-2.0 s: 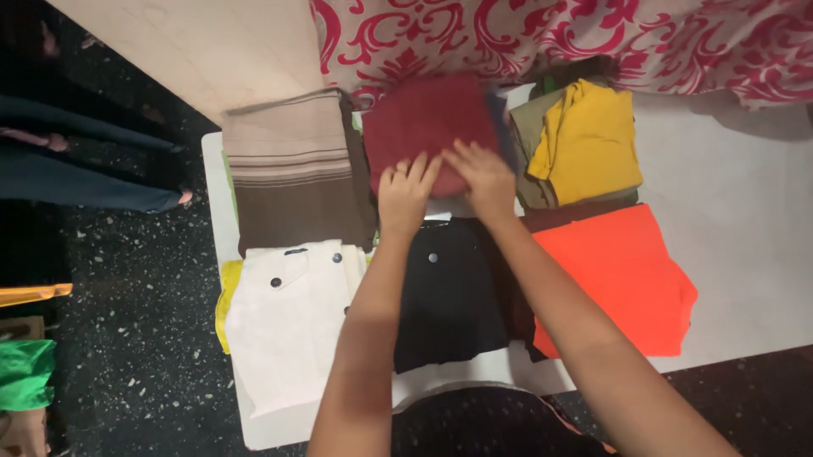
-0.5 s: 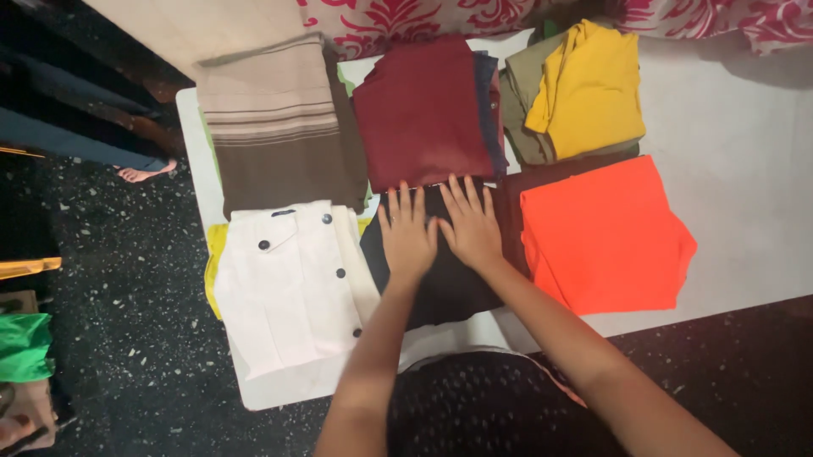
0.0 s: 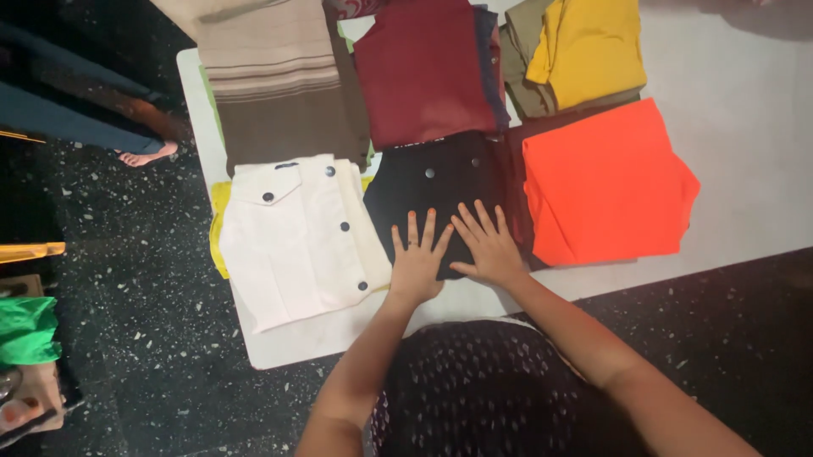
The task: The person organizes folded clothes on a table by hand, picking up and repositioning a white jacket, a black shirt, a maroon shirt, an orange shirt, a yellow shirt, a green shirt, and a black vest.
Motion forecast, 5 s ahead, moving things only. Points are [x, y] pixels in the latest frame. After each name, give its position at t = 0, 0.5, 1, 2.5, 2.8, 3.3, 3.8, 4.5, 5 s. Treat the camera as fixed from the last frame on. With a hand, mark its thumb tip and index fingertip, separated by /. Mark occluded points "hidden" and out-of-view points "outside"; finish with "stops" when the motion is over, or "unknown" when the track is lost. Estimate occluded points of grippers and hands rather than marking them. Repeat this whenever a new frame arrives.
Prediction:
black buttoned vest: [434, 197] [434, 197] [433, 178] [429, 93] [420, 14] [415, 47] [419, 53] stops
left hand: [441, 279]/[449, 226] [434, 281]/[439, 229] [420, 232]/[439, 216] [419, 134]/[437, 118] [409, 84]/[419, 60] [404, 96]/[411, 67] [384, 125]/[395, 78] [437, 127]/[406, 63] [433, 127]/[404, 61]
right hand: [453, 266]/[458, 215] [469, 269]/[453, 234] [462, 247]/[455, 213] [485, 155]/[460, 116] [464, 93]/[440, 52] [453, 110]/[424, 70] [433, 126]/[409, 84] [422, 104]/[420, 64] [420, 98]/[419, 59]

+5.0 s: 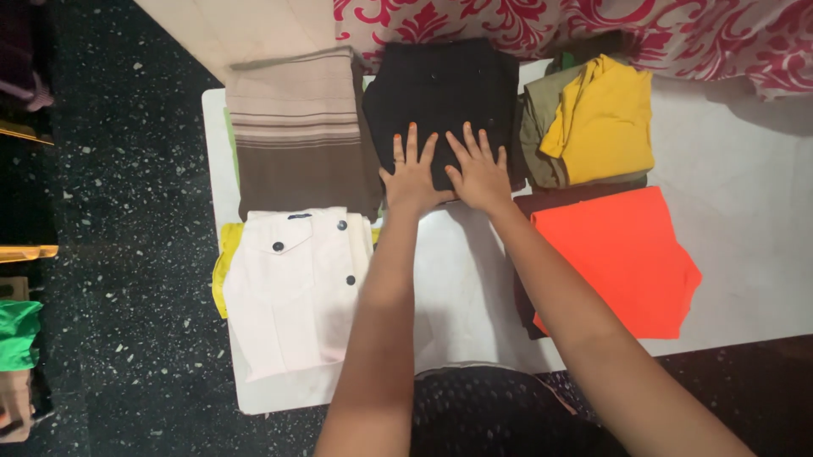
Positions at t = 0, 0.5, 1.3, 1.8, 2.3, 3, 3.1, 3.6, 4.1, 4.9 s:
white buttoned jacket: [296, 289] [296, 289] [296, 289] [312, 280] [321, 299] [320, 292] [324, 287] [406, 114] [424, 124] [437, 129]
left hand: [456, 202]/[434, 134] [447, 228]/[432, 178] [358, 293]/[328, 265] [301, 290]/[240, 276] [275, 282]/[272, 266] [299, 301]/[270, 266] [303, 299]/[279, 262] [369, 162]/[327, 115] [381, 139]/[353, 129] [431, 147]/[425, 112]
right hand: [446, 171]/[449, 133] [457, 221]/[465, 176] [382, 294]/[387, 266] [362, 290]/[380, 266] [366, 274]/[370, 275] [367, 300]/[369, 268] [373, 296]/[374, 263] [455, 158]/[465, 116] [470, 143]/[478, 121] [434, 147]/[432, 109]

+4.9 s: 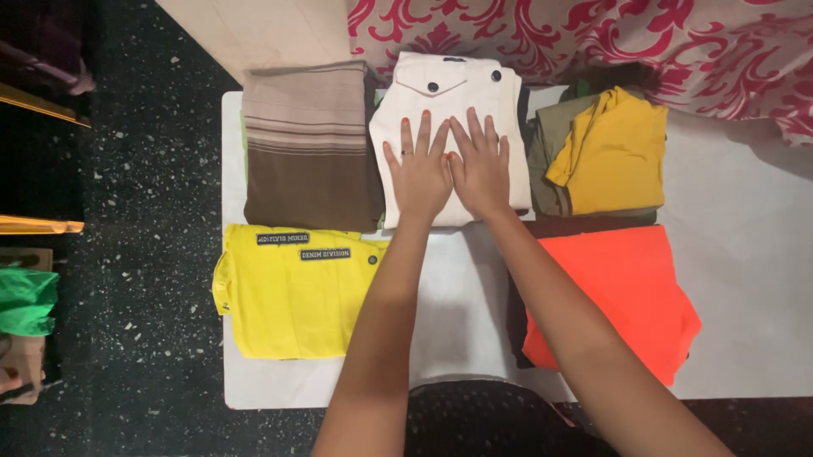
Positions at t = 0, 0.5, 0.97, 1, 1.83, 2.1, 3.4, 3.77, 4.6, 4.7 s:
bright yellow jacket: [302, 292] [302, 292] [302, 292] [302, 292] [302, 292] [308, 289] [404, 266] [469, 138] [465, 132] [465, 132]
left hand: [448, 155]/[445, 120] [444, 156]/[447, 118] [446, 151]/[447, 116] [446, 151]/[447, 117] [325, 269]/[291, 245] [287, 273]/[228, 253] [352, 276]/[353, 230] [393, 136]/[380, 121] [460, 162]/[452, 123] [468, 162]/[464, 124]
right hand: [451, 156]/[452, 118] [452, 158]/[457, 119] [452, 154]/[457, 117] [452, 154]/[457, 117] [392, 285]/[416, 250] [395, 279]/[430, 254] [475, 272]/[478, 244] [542, 143]/[558, 115] [474, 155]/[497, 112] [474, 154]/[494, 115]

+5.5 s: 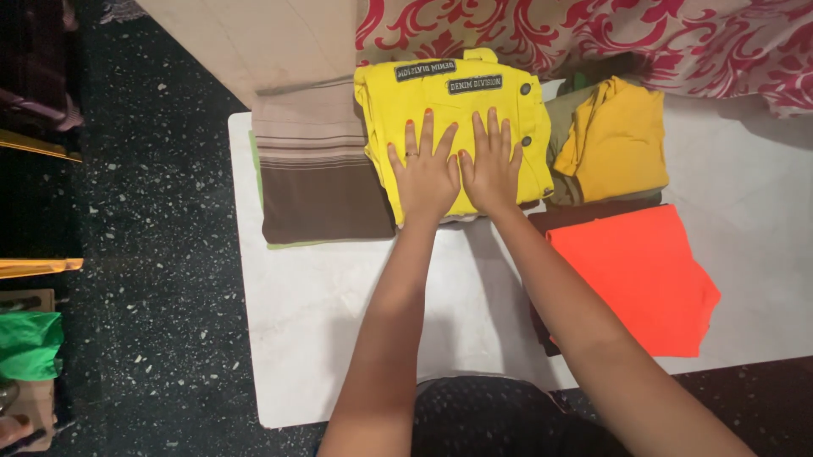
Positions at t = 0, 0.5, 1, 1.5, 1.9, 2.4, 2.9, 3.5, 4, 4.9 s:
orange folded shirt: [631, 279] [631, 279] [631, 279] [631, 279] [629, 269] [615, 268] [487, 282] [389, 295] [331, 299] [331, 299]
left hand: [455, 158]/[453, 125] [457, 151]/[455, 117] [511, 223]/[505, 187] [561, 261]/[542, 248] [597, 278]/[575, 258] [582, 282]/[561, 250] [441, 291]/[440, 266] [364, 291]/[333, 276] [347, 311]/[336, 283] [341, 303]/[328, 275]
right hand: [460, 152]/[478, 116] [463, 146]/[480, 108] [566, 216]/[582, 185] [597, 263]/[634, 233] [626, 259]/[660, 237] [665, 260]/[689, 246] [527, 274]/[527, 238] [427, 297]/[449, 256] [366, 359]/[346, 298] [365, 351]/[340, 289]

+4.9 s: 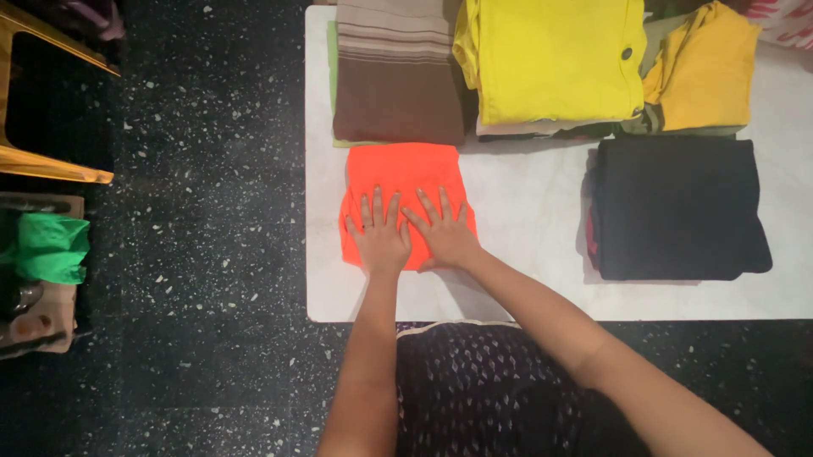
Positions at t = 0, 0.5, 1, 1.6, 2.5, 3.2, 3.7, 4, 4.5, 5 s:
black folded shirt: [680, 207] [680, 207] [680, 207] [657, 213] [650, 216] [529, 202] [523, 208] stops
left hand: [404, 224]/[396, 193] [403, 216]/[393, 188] [496, 216]/[497, 199] [594, 227]/[566, 206] [602, 226]/[573, 189] [501, 222]/[488, 180] [502, 236]/[479, 186] [507, 227]/[485, 182] [505, 230]/[489, 189] [477, 216]/[469, 187]
right hand: [423, 274]/[405, 209] [423, 269]/[408, 208] [490, 239]/[491, 211] [666, 219]/[735, 187] [697, 216]/[697, 189] [544, 237]/[568, 181] [536, 242]/[564, 182] [519, 245]/[545, 187] [502, 251]/[520, 195] [501, 250]/[522, 193]

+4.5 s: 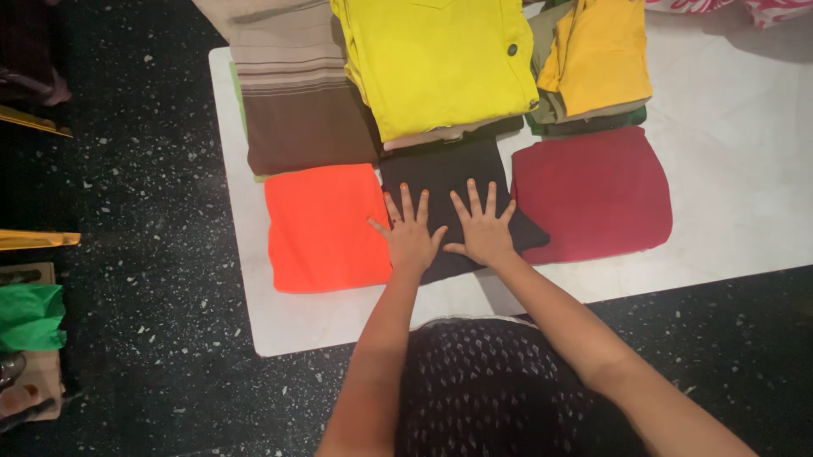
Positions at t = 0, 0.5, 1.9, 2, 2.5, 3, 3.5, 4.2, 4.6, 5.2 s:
crimson maroon folded shirt: [592, 194] [592, 194] [592, 194] [592, 194] [592, 194] [592, 194] [592, 194] [584, 192] [590, 198] [624, 171]
left hand: [445, 229]/[423, 192] [415, 220]/[403, 193] [391, 229]/[369, 206] [392, 228]/[371, 206] [393, 223]/[376, 199] [418, 233]/[384, 202] [420, 229]/[388, 200] [559, 222]/[528, 179] [569, 211]/[517, 167] [585, 197]/[550, 149]
right hand: [445, 250]/[454, 194] [444, 249]/[455, 192] [445, 249]/[460, 192] [445, 248]/[460, 191] [442, 248]/[461, 192] [442, 249]/[461, 194] [456, 246]/[461, 198] [607, 210]/[659, 179] [629, 209]/[619, 200] [672, 189]/[656, 172]

